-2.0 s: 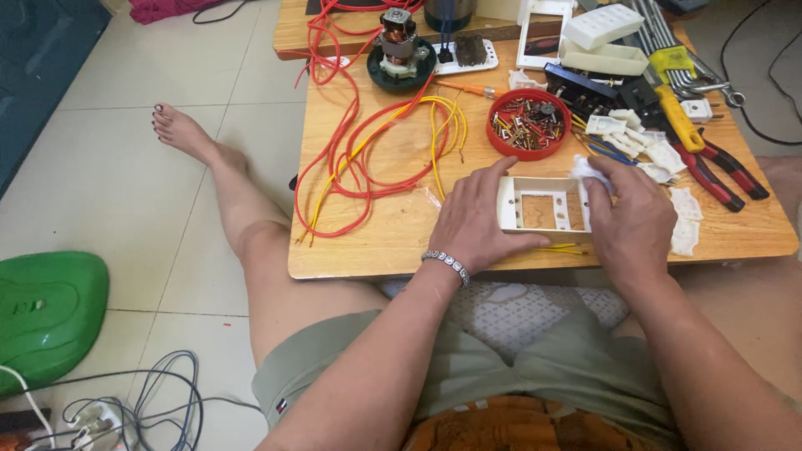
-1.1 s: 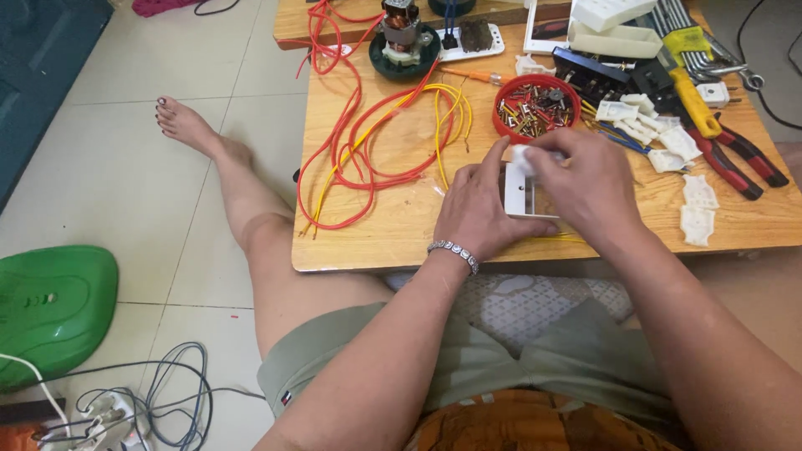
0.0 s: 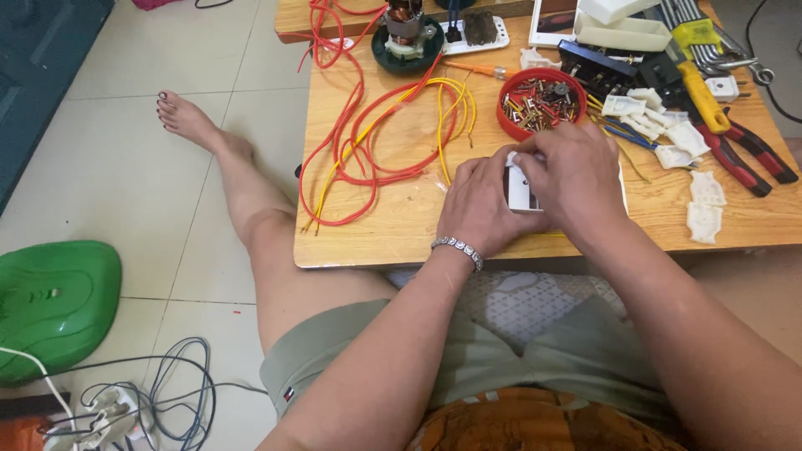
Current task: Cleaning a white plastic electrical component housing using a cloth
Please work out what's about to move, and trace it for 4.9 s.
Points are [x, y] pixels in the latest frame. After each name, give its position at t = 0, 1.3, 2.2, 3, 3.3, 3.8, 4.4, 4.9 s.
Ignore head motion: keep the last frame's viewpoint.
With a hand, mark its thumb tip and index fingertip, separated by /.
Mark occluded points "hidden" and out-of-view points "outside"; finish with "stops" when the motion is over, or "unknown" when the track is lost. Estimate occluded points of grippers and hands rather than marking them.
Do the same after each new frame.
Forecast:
white plastic electrical housing: [526, 188] [559, 167] [516, 182] [547, 165] stops
small white cloth: [513, 159] [509, 193] [507, 161] [588, 188] [593, 165] [604, 176] [596, 145] [607, 170]
left hand: [556, 221]/[514, 154] [519, 200]/[504, 146] [536, 212]/[503, 141] [547, 205]/[502, 135] [545, 206]/[502, 138] [544, 203]/[500, 138] [545, 204]/[501, 138] [550, 205]/[504, 144]
right hand: [518, 159]/[522, 153] [518, 196]/[520, 191] [512, 160]/[514, 156] [584, 182]/[591, 178] [589, 160]/[596, 159] [597, 174]/[607, 172] [588, 144]/[597, 143] [615, 179]/[616, 160]

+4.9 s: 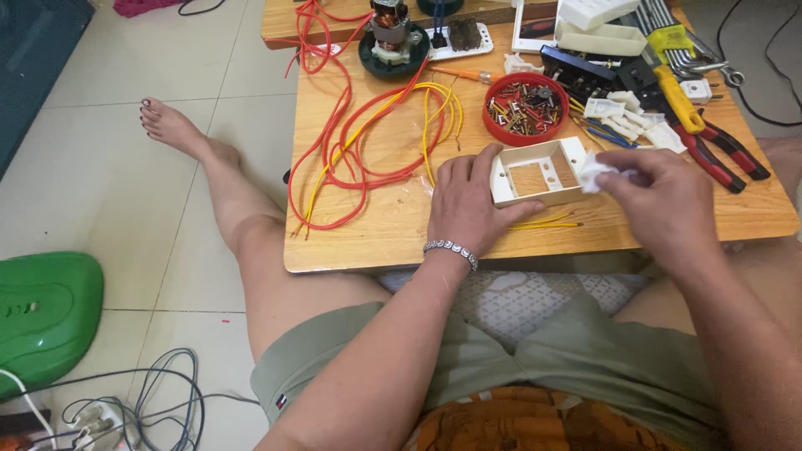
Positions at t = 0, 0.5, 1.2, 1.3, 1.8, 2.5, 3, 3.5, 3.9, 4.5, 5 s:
white plastic electrical housing: [539, 173] [537, 170] [551, 164] [542, 169] [555, 161] [548, 164] [543, 172] [529, 168] [525, 171] [526, 171] [520, 180]
small white cloth: [595, 173] [552, 179] [590, 129] [566, 131] [603, 126] [584, 132] [574, 135] [525, 159] [512, 153] [516, 162] [513, 152]
left hand: [541, 208]/[495, 148] [544, 201]/[502, 156] [521, 194]/[500, 164] [512, 194]/[505, 170] [517, 190]/[498, 181] [517, 189]/[498, 163] [528, 225]/[529, 151] [545, 205]/[498, 147] [546, 214]/[499, 155] [541, 211]/[498, 151] [539, 210]/[500, 154]
right hand: [604, 181]/[604, 163] [555, 186]/[552, 175] [594, 133]/[599, 127] [566, 139]/[572, 137] [615, 123]/[618, 122] [596, 132]/[599, 130] [582, 138]/[584, 135] [528, 164]/[533, 153] [523, 151]/[521, 149] [523, 173]/[523, 163] [514, 158]/[515, 149]

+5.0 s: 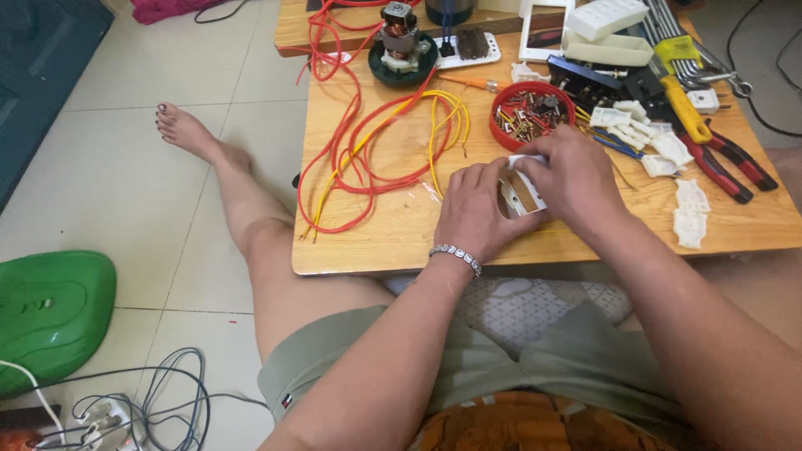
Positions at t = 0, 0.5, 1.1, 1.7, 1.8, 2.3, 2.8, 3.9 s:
white plastic electrical housing: [526, 188] [552, 176] [549, 179] [558, 177] [558, 178] [561, 176] [528, 193] [535, 188]
small white cloth: [520, 160] [551, 201] [569, 142] [542, 210] [544, 208] [529, 212] [533, 165] [538, 166]
right hand: [521, 166]/[522, 157] [558, 204]/[560, 199] [567, 147]/[579, 144] [542, 218]/[541, 208] [542, 218]/[543, 206] [528, 222]/[533, 213] [530, 163]/[533, 156] [543, 171]/[542, 166]

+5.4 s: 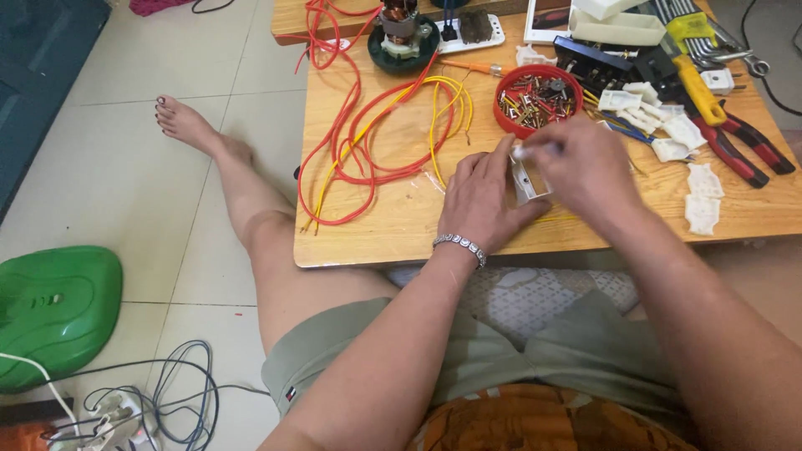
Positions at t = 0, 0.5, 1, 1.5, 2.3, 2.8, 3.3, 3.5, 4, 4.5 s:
white plastic electrical housing: [533, 174] [568, 164] [561, 164] [572, 164] [564, 160] [551, 130] [561, 129] stops
small white cloth: [524, 152] [594, 157] [580, 130] [604, 177] [622, 171] [580, 180] hidden hidden hidden hidden
left hand: [543, 209]/[506, 137] [545, 210]/[514, 140] [542, 210]/[515, 140] [545, 209]/[515, 141] [547, 200]/[515, 119] [547, 146]/[512, 75] [556, 144]/[544, 74] [557, 146]/[550, 73] [558, 146]/[560, 65] [563, 147]/[559, 70]
right hand: [537, 150]/[532, 149] [600, 158]/[605, 161] [583, 129]/[588, 130] [613, 183]/[618, 179] [633, 170]/[635, 167] [589, 190]/[583, 173] [575, 171]/[572, 157] [576, 172]/[571, 171] [578, 156]/[586, 158] [561, 192]/[560, 191]

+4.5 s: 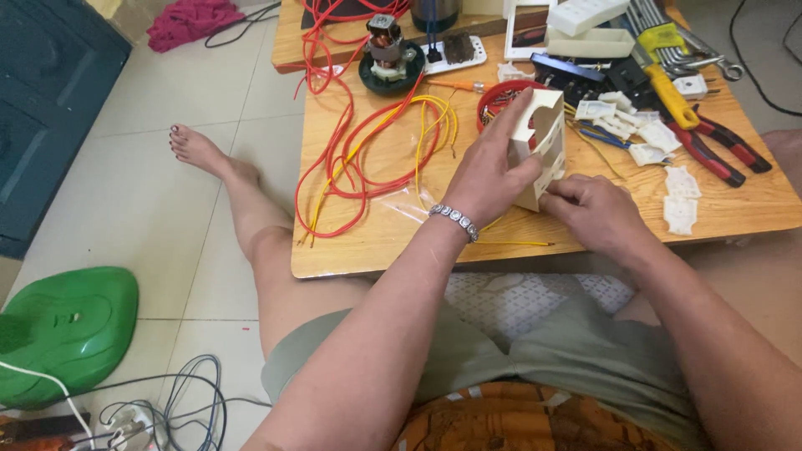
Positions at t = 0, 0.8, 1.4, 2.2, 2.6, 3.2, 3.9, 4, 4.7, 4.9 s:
white plastic electrical housing: [540, 145] [534, 145] [534, 143] [521, 153] [532, 178] [544, 167] [526, 202] [511, 202] [517, 152] [507, 148]
small white cloth: hidden hidden [567, 165] [592, 163] [583, 151] [601, 148] [591, 184] [594, 180] [548, 188] [540, 188]
left hand: [536, 160]/[528, 88] [529, 164]/[524, 87] [527, 164]/[523, 86] [493, 179]/[464, 120] [485, 196]/[500, 151] [509, 186]/[507, 180] [488, 198]/[498, 166] [490, 202]/[497, 165] [464, 129]/[470, 117] [524, 187]/[491, 162]
right hand: [543, 202]/[544, 201] [548, 186]/[558, 192] [547, 187]/[549, 174] [592, 176]/[591, 173] [585, 164]/[604, 139] [596, 155]/[605, 135] [582, 193]/[590, 177] [587, 190]/[599, 174] [548, 182]/[556, 178] [542, 183]/[555, 179]

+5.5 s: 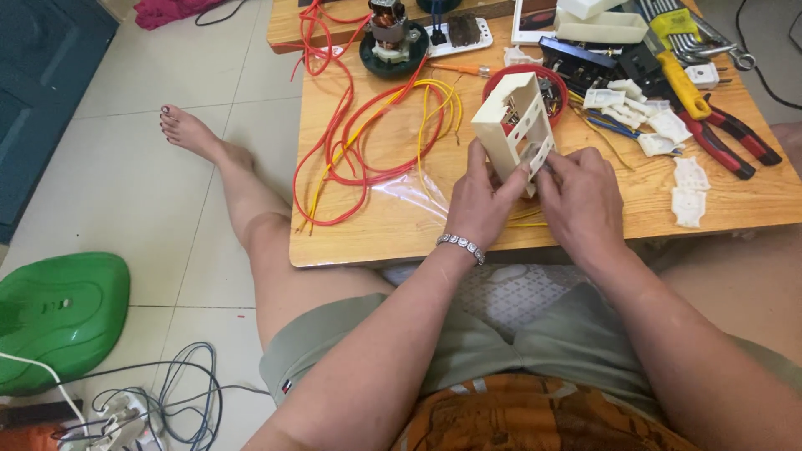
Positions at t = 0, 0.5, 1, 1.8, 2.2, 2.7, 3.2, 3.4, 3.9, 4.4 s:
small white cloth: [533, 158] hidden hidden hidden [551, 170] [558, 156] [550, 167] [547, 172] [540, 182] hidden
right hand: [541, 173]/[539, 161] [535, 190]/[535, 195] [550, 176]/[553, 168] [533, 191]/[534, 197] [561, 175]/[565, 170] [548, 181]/[553, 164] [539, 188]/[532, 187] [538, 195]/[528, 194] [552, 188]/[556, 177] [535, 201]/[525, 192]

